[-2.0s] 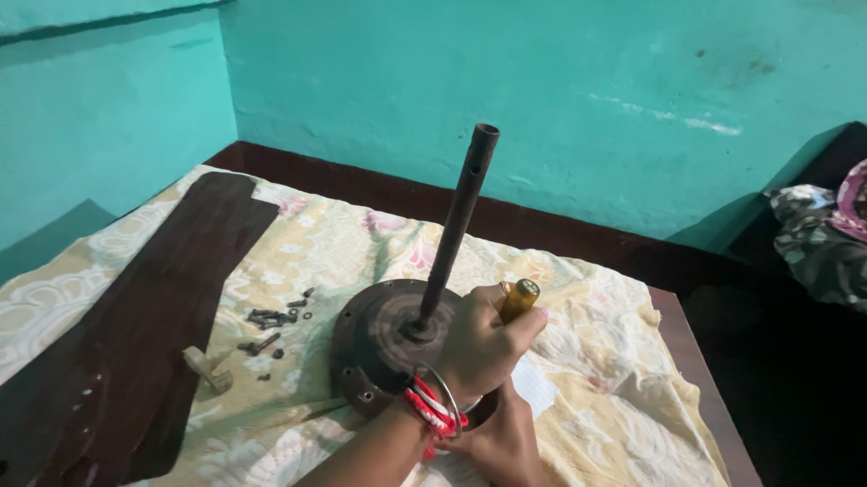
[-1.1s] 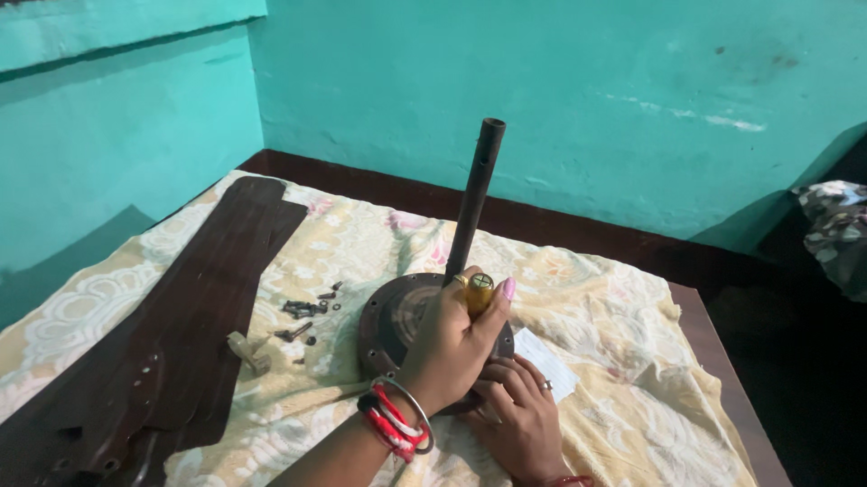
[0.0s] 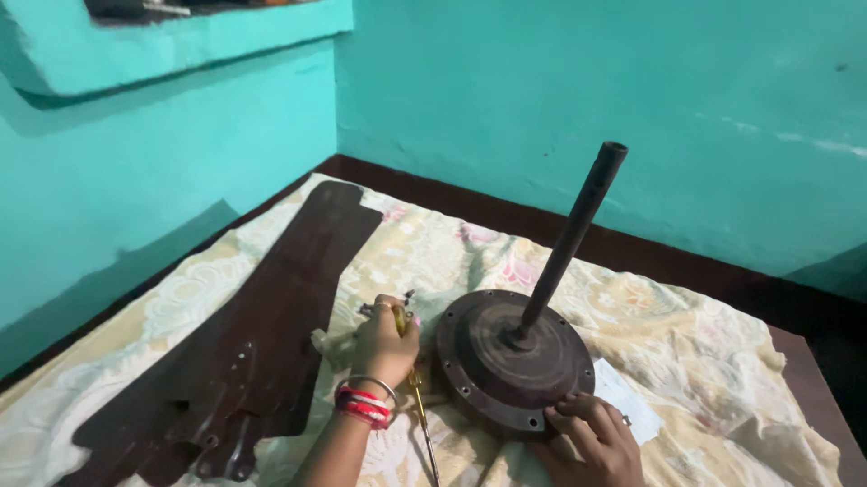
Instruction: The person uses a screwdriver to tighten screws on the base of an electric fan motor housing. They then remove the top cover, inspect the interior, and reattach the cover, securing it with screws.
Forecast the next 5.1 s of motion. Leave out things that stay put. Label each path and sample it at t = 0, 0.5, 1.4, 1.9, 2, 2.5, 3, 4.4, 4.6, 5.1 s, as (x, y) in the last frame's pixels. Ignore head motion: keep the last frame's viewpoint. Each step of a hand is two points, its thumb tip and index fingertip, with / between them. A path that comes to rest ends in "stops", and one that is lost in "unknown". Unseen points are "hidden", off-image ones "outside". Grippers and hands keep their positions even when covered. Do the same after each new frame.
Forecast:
yellow-handled screwdriver: (404, 331) (424, 354) stops
left hand: (417, 311)/(402, 302) (379, 316)/(389, 314) (400, 330)/(410, 327) (460, 329)/(454, 321) (515, 387)/(509, 381) (532, 436)/(537, 433) (535, 440)/(537, 430) (366, 323)/(370, 295) (363, 317)/(371, 305) (437, 313)/(443, 310)

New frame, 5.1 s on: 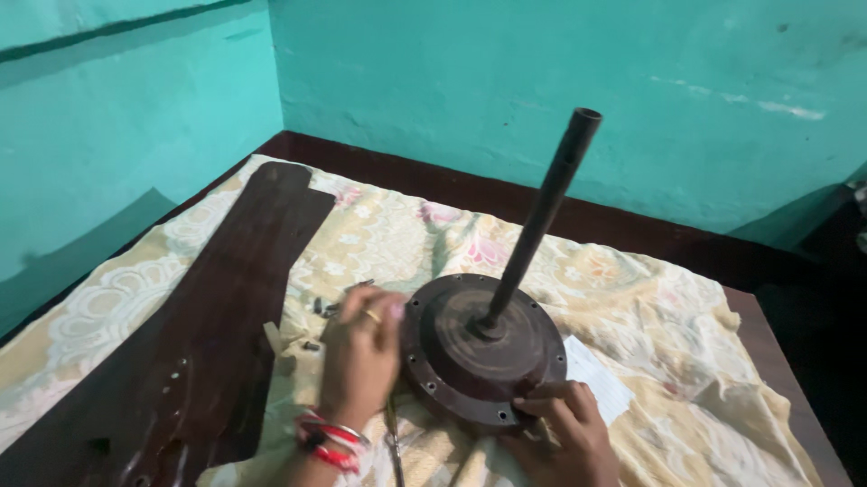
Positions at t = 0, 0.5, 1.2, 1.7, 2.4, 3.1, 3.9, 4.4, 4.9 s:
yellow-handled screwdriver: (392, 413) (392, 413) (392, 413) (392, 413) (401, 369) hidden hidden (798, 386) hidden
left hand: (395, 305)/(403, 300) (516, 406)/(520, 391) (514, 417)/(517, 404) (437, 353)/(434, 349) (392, 373)/(372, 323) (585, 315)/(587, 212) (596, 334)/(632, 238) (602, 337)/(638, 230) (610, 347)/(642, 246)

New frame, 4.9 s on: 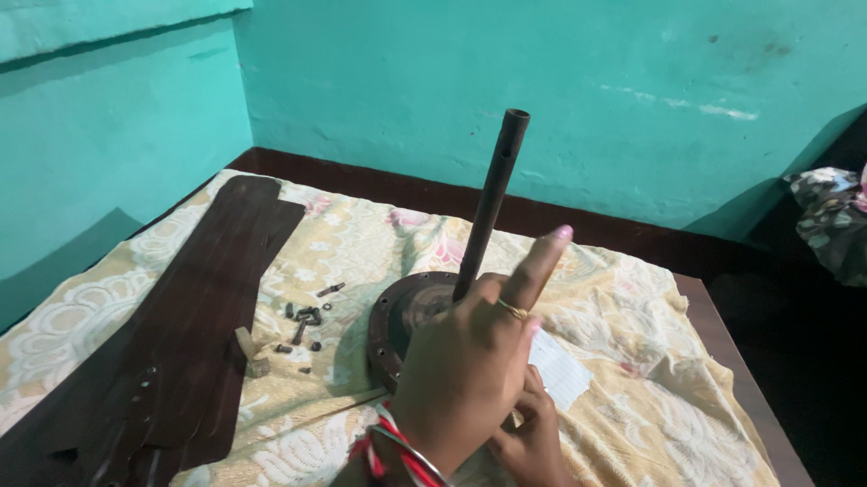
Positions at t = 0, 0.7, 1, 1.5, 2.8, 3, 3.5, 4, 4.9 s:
yellow-handled screwdriver: (545, 276) (552, 279) (555, 280) (556, 279) (547, 243) (549, 269) (542, 283) (534, 280) (506, 274)
left hand: (541, 321)/(557, 228) (534, 322)/(545, 221) (535, 323)/(547, 223) (535, 320)/(545, 221) (534, 315)/(549, 226) (527, 310)/(538, 213) (536, 317)/(537, 222) (523, 308)/(516, 216) (511, 298)/(477, 225)

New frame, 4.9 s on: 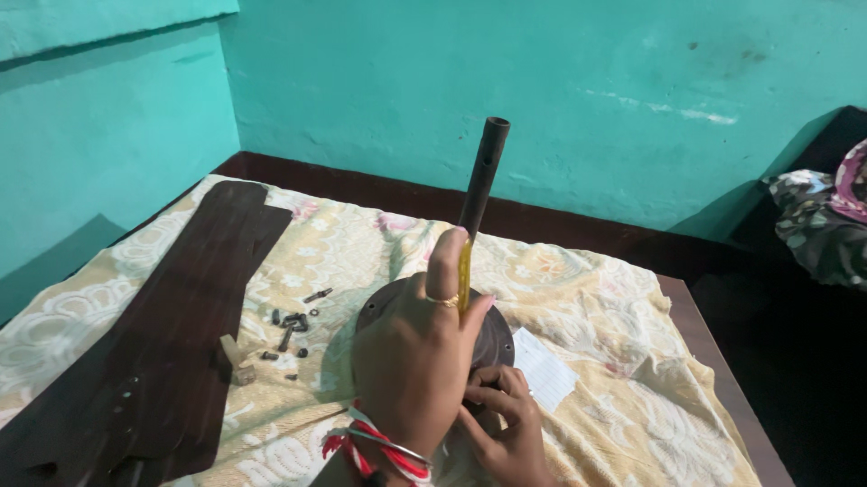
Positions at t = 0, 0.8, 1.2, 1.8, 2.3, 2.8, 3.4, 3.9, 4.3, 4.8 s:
yellow-handled screwdriver: (465, 279) (477, 271) (487, 281) (479, 283) (489, 285) (501, 287) (499, 284) (504, 282) (498, 282) (508, 282)
left hand: (491, 300)/(456, 229) (490, 304)/(470, 216) (502, 301)/(494, 208) (492, 307)/(474, 228) (501, 312)/(492, 222) (513, 318)/(511, 227) (517, 315)/(504, 224) (517, 316)/(508, 220) (509, 313)/(500, 221) (513, 316)/(510, 224)

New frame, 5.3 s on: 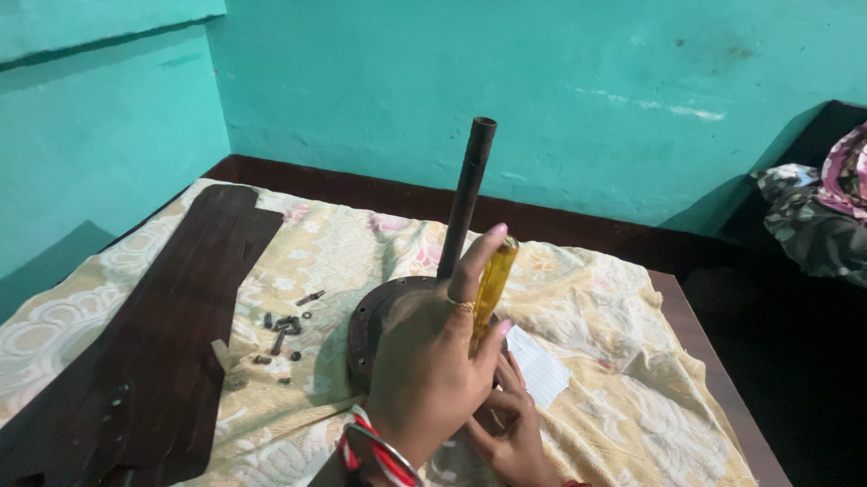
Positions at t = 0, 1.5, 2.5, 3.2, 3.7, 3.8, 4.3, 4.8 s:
yellow-handled screwdriver: (493, 281) (492, 295) (495, 289) (500, 283) (509, 293) (504, 295) (482, 279) (361, 252)
left hand: (509, 323)/(491, 224) (508, 308)/(505, 227) (506, 316)/(497, 234) (504, 317)/(500, 228) (512, 324)/(506, 240) (511, 320)/(504, 236) (496, 307)/(478, 221) (379, 277)/(344, 198)
right hand: (459, 417)/(457, 393) (454, 414)/(450, 391) (455, 415)/(452, 392) (452, 422)/(451, 389) (451, 425)/(452, 386) (450, 427)/(450, 389) (444, 428)/(447, 393) (441, 433)/(449, 400)

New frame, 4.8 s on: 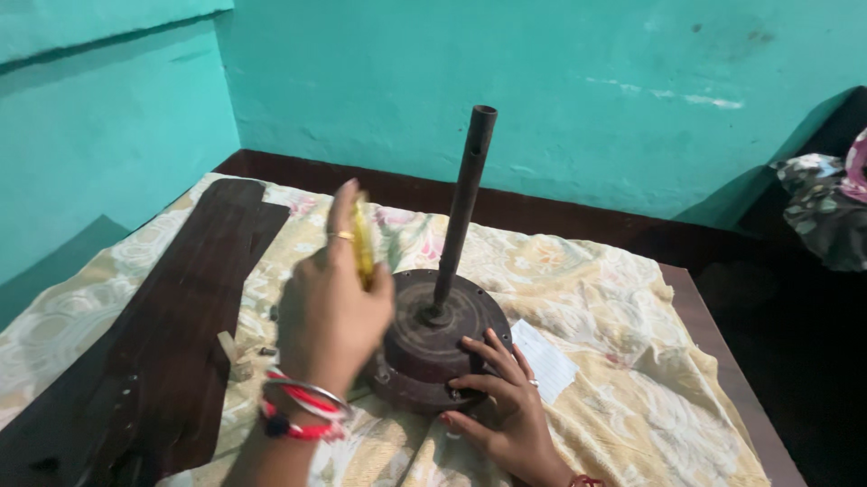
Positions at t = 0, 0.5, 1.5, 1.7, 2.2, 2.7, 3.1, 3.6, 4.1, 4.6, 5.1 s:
yellow-handled screwdriver: (362, 241) (301, 416) (313, 349) stops
left hand: (381, 266)/(345, 187) (327, 317)/(326, 307) (367, 330)/(344, 306) (358, 324)/(339, 308) (371, 333)/(346, 303) (359, 327)/(341, 287) (368, 331)/(334, 306) (372, 343)/(353, 306) (262, 299)/(263, 294) (242, 313)/(253, 306) (256, 325)/(258, 324)
right hand: (445, 421)/(453, 389) (435, 423)/(427, 394) (493, 388)/(494, 365) (466, 402)/(465, 371) (482, 395)/(482, 374) (455, 412)/(444, 384) (487, 392)/(489, 375) (459, 410)/(453, 383) (456, 414)/(452, 380) (461, 392)/(459, 383) (460, 389)/(460, 381)

